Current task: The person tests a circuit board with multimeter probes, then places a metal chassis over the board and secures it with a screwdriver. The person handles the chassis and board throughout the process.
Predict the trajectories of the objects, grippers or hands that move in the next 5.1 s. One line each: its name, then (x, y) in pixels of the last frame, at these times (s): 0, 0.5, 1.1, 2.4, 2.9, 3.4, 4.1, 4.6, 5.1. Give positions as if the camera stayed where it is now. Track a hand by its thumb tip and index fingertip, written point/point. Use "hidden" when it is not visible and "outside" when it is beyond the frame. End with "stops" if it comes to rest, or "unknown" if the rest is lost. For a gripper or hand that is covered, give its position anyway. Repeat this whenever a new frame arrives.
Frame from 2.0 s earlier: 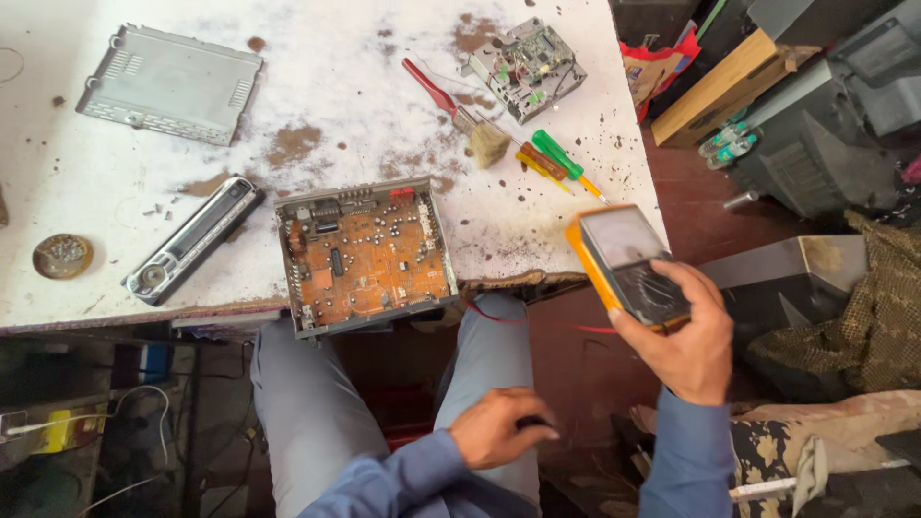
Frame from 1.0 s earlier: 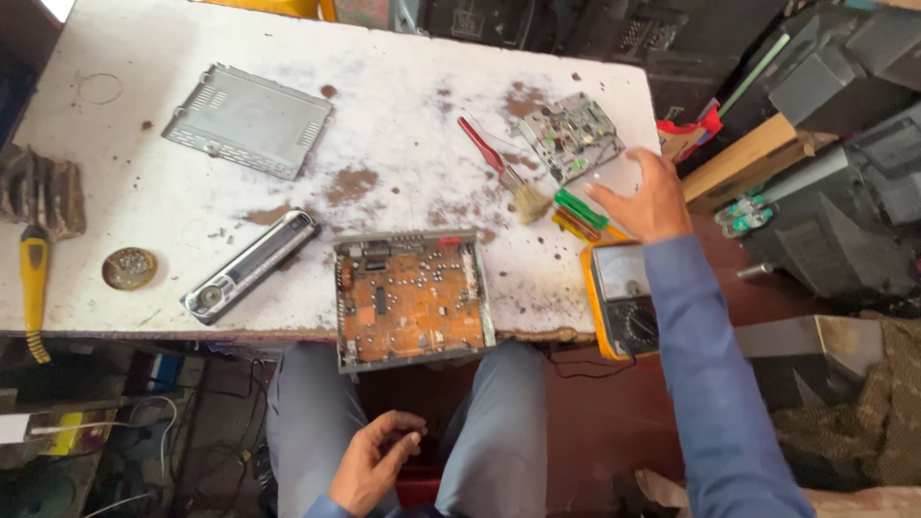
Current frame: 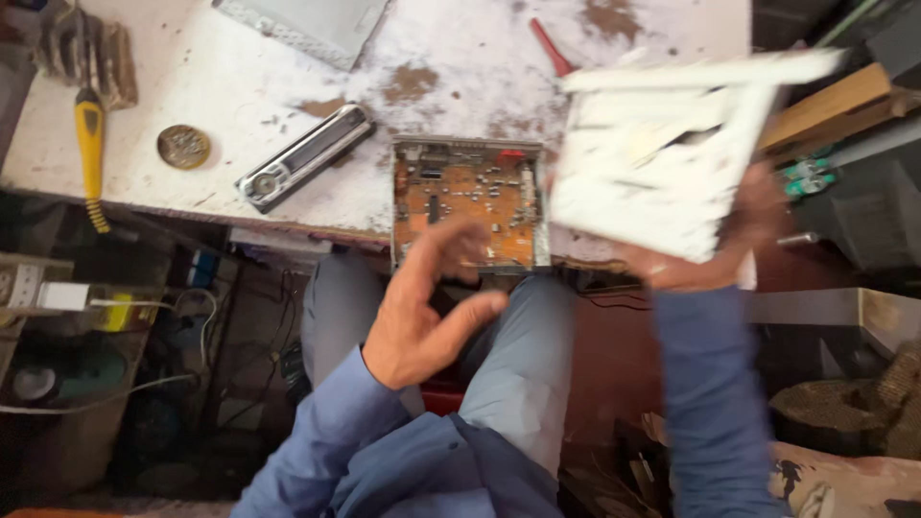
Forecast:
silver metal CD drive mechanism: (665, 158) (603, 258) (563, 278) (499, 170) (502, 157) (488, 156) (479, 154) (481, 153) (499, 170)
left hand: (494, 299)/(472, 225) (516, 268)/(456, 168) (446, 218)/(446, 156) (434, 135)/(473, 132) (460, 132)/(478, 136) (462, 141)/(484, 139) (457, 142)/(489, 142) (458, 142)/(494, 142) (471, 147)/(495, 152)
right hand: (747, 157)/(647, 121) (698, 230)/(600, 156) (658, 224)/(546, 178) (552, 255)/(542, 230) (532, 225)/(521, 219) (513, 231)/(491, 188) (508, 235)/(482, 197) (509, 241)/(482, 202) (514, 239)/(489, 185)

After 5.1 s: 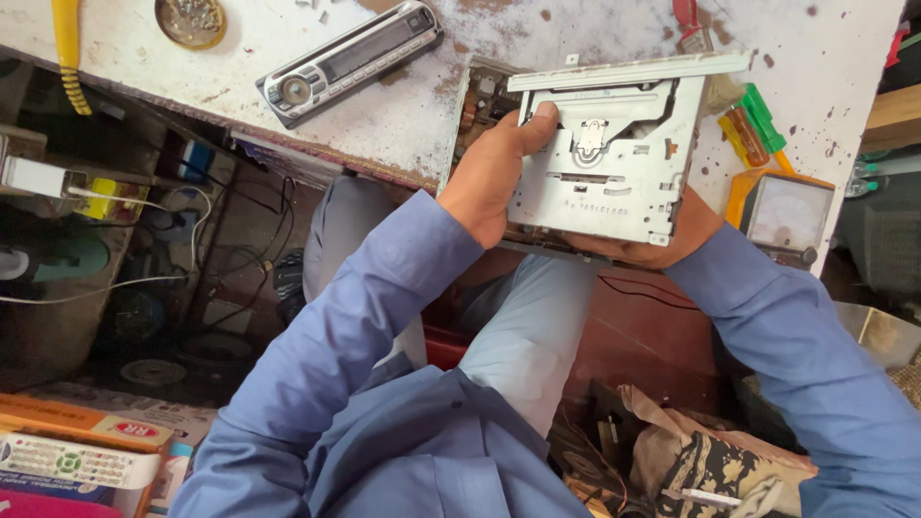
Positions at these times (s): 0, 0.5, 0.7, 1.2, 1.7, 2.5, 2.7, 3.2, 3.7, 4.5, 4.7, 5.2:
silver metal CD drive mechanism: (604, 152) (603, 152) (598, 156) (579, 158) (564, 166) (560, 173) (560, 174) (555, 173) (550, 163) (527, 151) stops
stereo chassis with orange circuit board: (489, 112) (489, 112) (489, 112) (489, 112) (489, 112) (489, 112) (489, 112) (489, 112) (489, 112) (522, 153) (521, 153) (516, 149)
left hand: (548, 107)/(568, 115) (549, 102)/(564, 101) (549, 112)/(557, 102) (534, 126)/(517, 130) (515, 140)/(498, 119) (512, 163)/(497, 138) (517, 164)/(497, 124) (516, 173)/(510, 138) (512, 175)/(502, 151) (503, 225)/(430, 103) (504, 241)/(441, 106) (501, 234)/(441, 105)
right hand: (575, 226)/(559, 157) (620, 214)/(608, 170) (720, 175)/(689, 147) (631, 177)/(632, 199) (612, 181)/(623, 202) (606, 187)/(630, 169) (605, 186)/(628, 168) (598, 184)/(625, 167) (586, 180)/(616, 159) (519, 95)/(511, 62) (520, 91)/(507, 65) (515, 91)/(503, 64)

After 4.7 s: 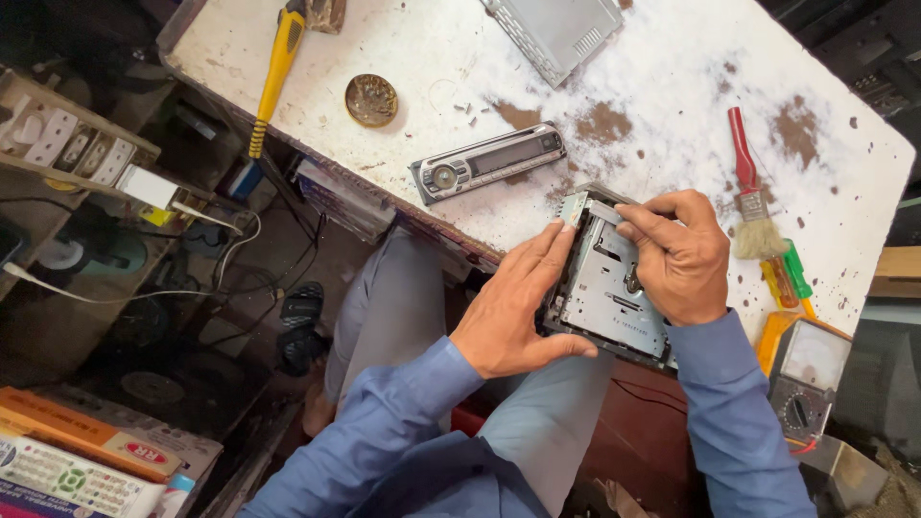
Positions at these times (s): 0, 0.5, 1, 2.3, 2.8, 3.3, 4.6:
silver metal CD drive mechanism: (619, 279) (615, 274) (619, 279) (630, 299) (637, 306) (642, 306) (619, 302)
stereo chassis with orange circuit board: (613, 278) (610, 274) (611, 276) (600, 288) (602, 289) (605, 287) (612, 298)
left hand: (593, 356)/(565, 228) (592, 348)/(564, 226) (592, 354)/(565, 227) (601, 291)/(573, 261) (613, 290)/(589, 276) (622, 292)/(597, 278) (588, 316)/(571, 299)
right hand: (626, 227)/(623, 206) (620, 226)/(618, 203) (624, 225)/(623, 210) (664, 337)/(687, 329) (670, 339)/(693, 329) (671, 338)/(688, 331) (640, 274)/(648, 251)

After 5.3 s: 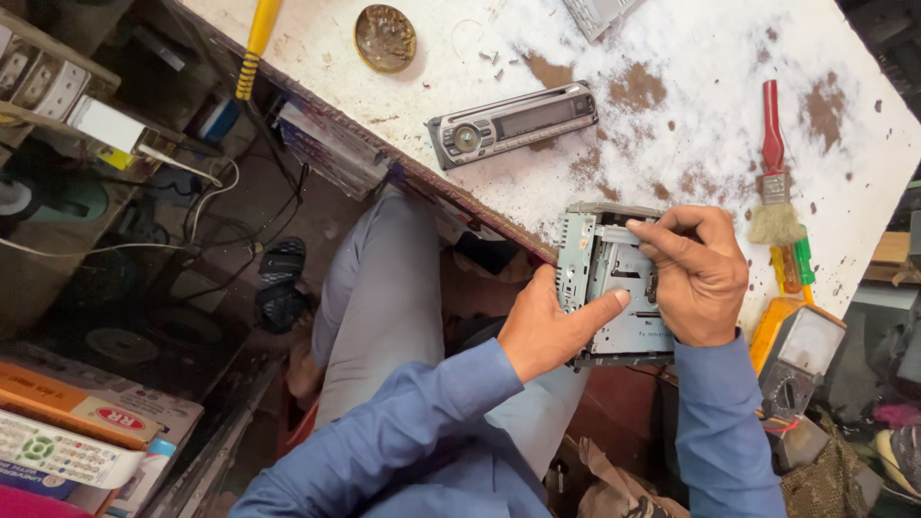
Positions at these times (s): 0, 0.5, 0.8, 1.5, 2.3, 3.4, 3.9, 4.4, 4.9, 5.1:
silver metal CD drive mechanism: (633, 288) (638, 294) (638, 301) (638, 305) (636, 304) (645, 305) (654, 316) (678, 332) (653, 311) (646, 310)
stereo chassis with orange circuit board: (625, 285) (631, 289) (631, 298) (633, 301) (631, 301) (641, 301) (651, 313) (665, 323) (655, 309) (646, 308)
left hand: (620, 299)/(611, 286) (620, 301)/(613, 291) (616, 301)/(612, 288) (600, 307)/(599, 289) (598, 306)/(600, 290) (610, 315)/(612, 294) (608, 314)/(596, 292) (641, 279)/(658, 251) (605, 286)/(639, 238) (601, 292)/(629, 241)
right hand: (647, 240)/(637, 222) (659, 244)/(635, 224) (656, 252)/(630, 228) (668, 260)/(637, 239) (652, 254)/(631, 242) (662, 255)/(642, 237) (661, 272)/(666, 240) (710, 378)/(721, 370) (643, 357)/(674, 347) (649, 339)/(679, 343)

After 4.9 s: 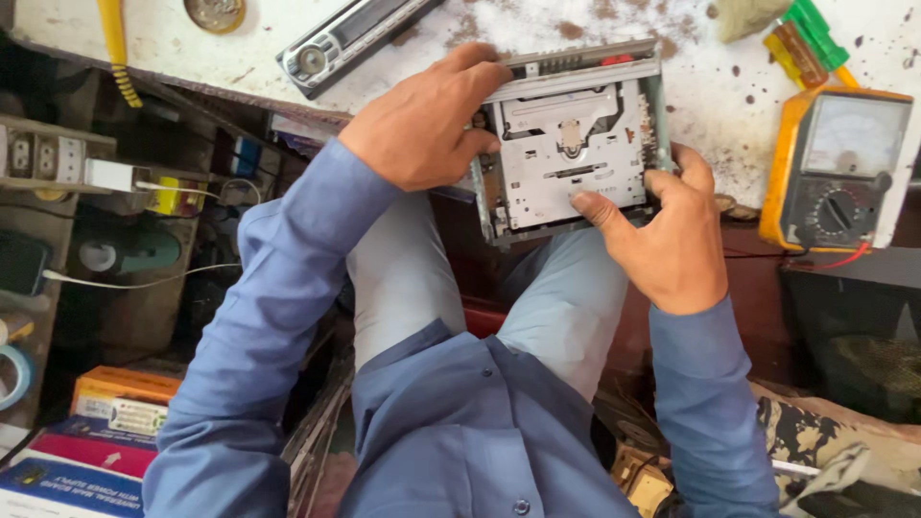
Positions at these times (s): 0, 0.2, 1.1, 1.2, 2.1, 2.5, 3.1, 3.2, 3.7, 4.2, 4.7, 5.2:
silver metal CD drive mechanism: (567, 147) (569, 151) (571, 156) (570, 158) (565, 161) (576, 161) (592, 155) (593, 156) (577, 156) (604, 165) (627, 163) (653, 151)
stereo chassis with orange circuit board: (568, 144) (569, 149) (566, 156) (565, 158) (565, 161) (576, 161) (595, 153) (598, 154) (582, 154) (611, 165) (635, 168) (675, 153)
left hand: (492, 138)/(503, 71) (498, 148)/(503, 80) (497, 143)/(504, 76) (495, 144)/(505, 79) (494, 144)/(509, 79) (511, 150)/(519, 82) (526, 110)/(532, 77) (527, 107)/(529, 68) (517, 168)/(508, 168) (620, 144)/(624, 100) (679, 106)/(683, 84) (699, 75)/(716, 54)
right hand: (581, 202)/(630, 182) (594, 183)/(644, 178) (614, 180)/(641, 197) (612, 183)/(638, 199) (631, 176)/(638, 202) (629, 182)/(644, 185) (647, 192)/(663, 173) (649, 196)/(667, 173) (632, 216)/(655, 196) (618, 227)/(635, 201) (610, 239)/(657, 199) (626, 242)/(704, 191)

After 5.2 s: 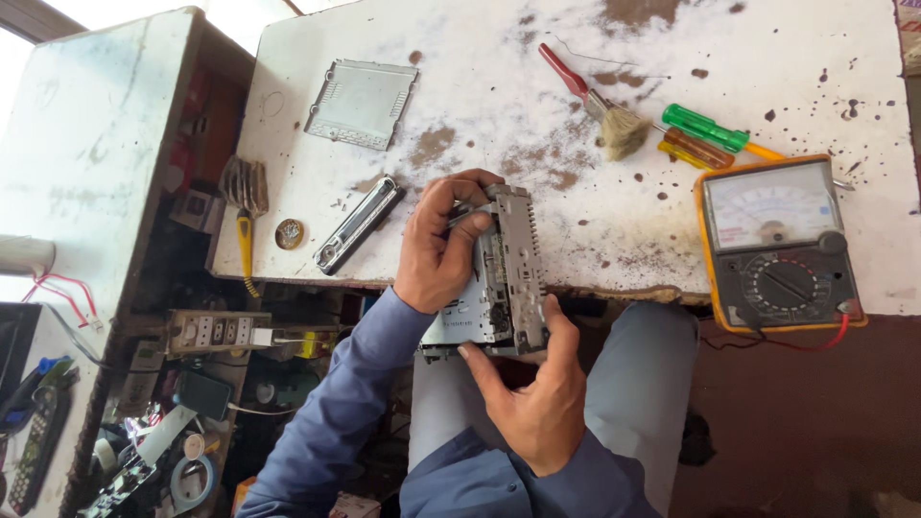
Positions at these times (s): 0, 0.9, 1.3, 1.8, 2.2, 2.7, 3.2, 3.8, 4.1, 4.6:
silver metal CD drive mechanism: (460, 276) (477, 280) (478, 283) (475, 285) (480, 285) (434, 289) (440, 261) (444, 257) (464, 247) (531, 223)
stereo chassis with orange circuit board: (486, 273) (498, 276) (499, 279) (500, 282) (500, 281) (465, 279) (453, 231) (450, 230) (470, 218) (521, 221)
left hand: (483, 217)/(482, 203) (506, 219)/(504, 213) (512, 226)/(509, 218) (507, 229)/(506, 224) (523, 233)/(512, 225) (447, 235)/(438, 220) (410, 213)/(387, 208) (405, 243)/(398, 149) (424, 223)/(419, 145) (487, 161)/(491, 162)
right hand: (469, 348)/(549, 295) (483, 348)/(559, 297) (485, 351)/(560, 303) (485, 353)/(558, 306) (493, 348)/(558, 305) (452, 361)/(523, 304) (491, 301)/(476, 216) (473, 292)/(485, 202) (492, 267)/(511, 177) (532, 186)/(538, 136)

